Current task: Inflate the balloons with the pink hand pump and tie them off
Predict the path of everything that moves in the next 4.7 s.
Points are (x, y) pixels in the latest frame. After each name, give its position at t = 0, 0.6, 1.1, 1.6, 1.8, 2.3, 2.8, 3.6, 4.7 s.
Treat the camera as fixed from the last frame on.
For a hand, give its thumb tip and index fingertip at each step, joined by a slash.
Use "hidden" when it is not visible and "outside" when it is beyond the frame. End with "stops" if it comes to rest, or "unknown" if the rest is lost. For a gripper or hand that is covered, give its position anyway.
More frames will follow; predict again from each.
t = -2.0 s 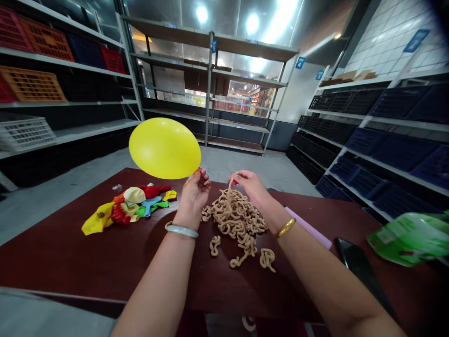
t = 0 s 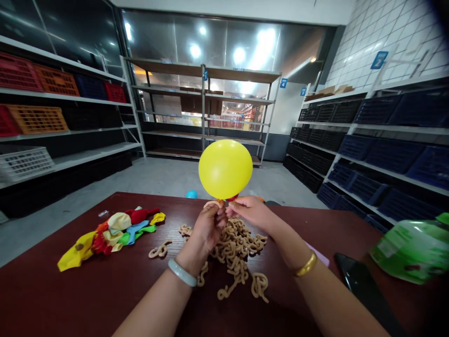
yellow balloon: (225, 169) (237, 172) (237, 176) (240, 179) (238, 186) (233, 184) (232, 182) (232, 185) (232, 179)
beige string piece: (216, 203) (227, 209) (227, 209) (232, 217) (236, 219) (239, 216) stops
left hand: (225, 204)/(220, 209) (230, 209)/(223, 211) (227, 205)/(223, 214) (236, 213)/(239, 212) stops
right hand: (228, 203)/(228, 212) (221, 206)/(221, 212) (233, 212)/(230, 216) (238, 214)/(237, 214) (239, 213)/(238, 214) (244, 210)/(243, 213) (241, 211)/(241, 210) (242, 213)/(242, 212) (239, 211)/(240, 211)

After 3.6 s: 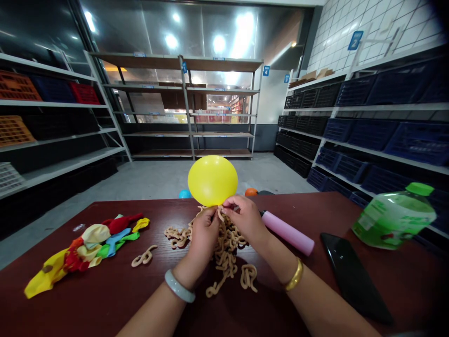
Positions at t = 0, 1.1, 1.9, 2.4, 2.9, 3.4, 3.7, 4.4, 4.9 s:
yellow balloon: (213, 181) (211, 175) (220, 179) (211, 177) (207, 173) (197, 174) (190, 198) hidden hidden
beige string piece: (220, 213) (220, 212) (240, 218) (224, 214) (216, 201) hidden hidden hidden hidden
yellow balloon: (142, 224) (142, 224) (142, 224) (142, 224) (142, 224) (142, 224) (142, 224) (178, 196) (225, 212)
left hand: (221, 210)/(225, 209) (220, 208)/(223, 210) (237, 214)/(238, 222) (221, 209)/(223, 216) (211, 204)/(214, 206) (211, 206)/(212, 206) unknown
right hand: (225, 209)/(224, 207) (221, 207)/(223, 207) (234, 198)/(237, 198) (221, 209)/(222, 208) (218, 192)/(221, 193) (188, 185)/(189, 184) (146, 228)/(143, 227) (181, 196)/(179, 199) (229, 209)/(226, 211)

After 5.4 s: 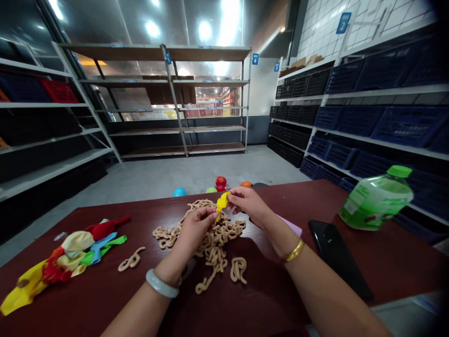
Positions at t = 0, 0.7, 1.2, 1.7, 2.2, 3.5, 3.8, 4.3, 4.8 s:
yellow balloon: (222, 202) (212, 205) (217, 209) (221, 206) (218, 208) (222, 204) (220, 206) (212, 204) (226, 200)
left hand: (220, 214)/(220, 214) (213, 210)/(212, 206) (219, 213)/(217, 214) (220, 213)/(219, 213) (219, 215)/(220, 217) (219, 213)/(216, 216) (219, 212)/(218, 211) (212, 209)/(210, 210) (221, 216)/(216, 220)
right hand: (226, 198)/(226, 199) (218, 210)/(215, 201) (218, 210)/(214, 204) (222, 199)/(227, 201) (217, 206)/(221, 209) (226, 192)/(229, 198) (225, 200)/(227, 201) (218, 204)/(221, 201) (232, 190)/(236, 192)

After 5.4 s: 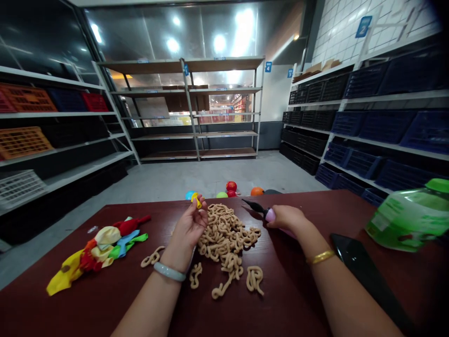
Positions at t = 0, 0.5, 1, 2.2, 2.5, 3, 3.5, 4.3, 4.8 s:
yellow balloon: (196, 199) (192, 201) (197, 202) (200, 201) (197, 204) (159, 199) (163, 202) (169, 210) (169, 200)
pink hand pump: (275, 218) (244, 222) (244, 221) (243, 226) (242, 227) (239, 225) (239, 222) (241, 222) (246, 220)
left hand: (197, 201)/(199, 197) (194, 201)/(196, 200) (204, 200)/(207, 200) (213, 201)/(214, 203) (210, 202)/(213, 205) (187, 195)/(187, 198) (176, 194)/(181, 199) (188, 198)/(190, 203) (179, 196)/(190, 192)
right hand: (268, 224)/(272, 215) (240, 232)/(242, 220) (238, 231)/(240, 220) unknown

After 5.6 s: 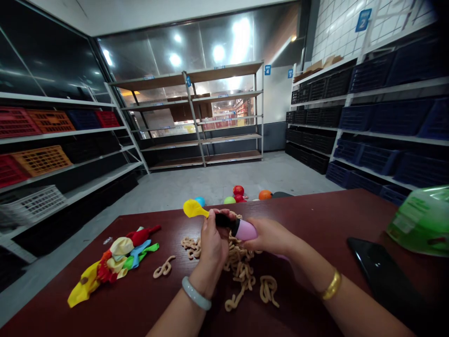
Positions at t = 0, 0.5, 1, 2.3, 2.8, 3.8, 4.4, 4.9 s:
yellow balloon: (193, 208) (193, 215) (198, 214) (181, 207) (153, 213) (163, 212) (148, 211) (178, 208)
left hand: (214, 209)/(218, 212) (205, 208)/(216, 203) (213, 210)/(217, 211) (203, 205)/(203, 212) (179, 206)/(182, 212) (193, 208)/(194, 214) (179, 203)/(181, 209) (208, 210)/(209, 215)

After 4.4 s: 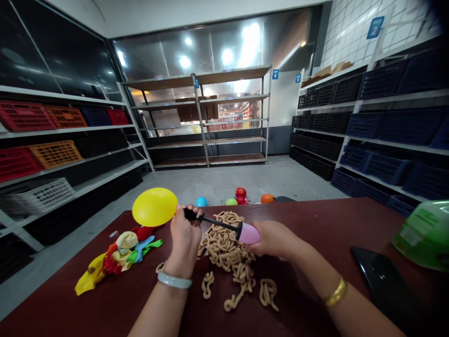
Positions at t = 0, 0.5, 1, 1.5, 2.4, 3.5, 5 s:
yellow balloon: (155, 207) (184, 206) (147, 205) (180, 206) (180, 207) (187, 201) (148, 206)
left hand: (185, 201)/(186, 207) (212, 209)/(213, 215) (183, 203)/(181, 207) (215, 210)/(215, 217) (214, 210)/(213, 216) (221, 207)/(222, 212) (187, 203)/(187, 207)
right hand: (249, 249)/(251, 235) (246, 249)/(247, 236) (252, 246)/(253, 232) (241, 250)/(242, 235) (248, 247)/(250, 233) (245, 238)/(251, 226) (254, 244)/(258, 232)

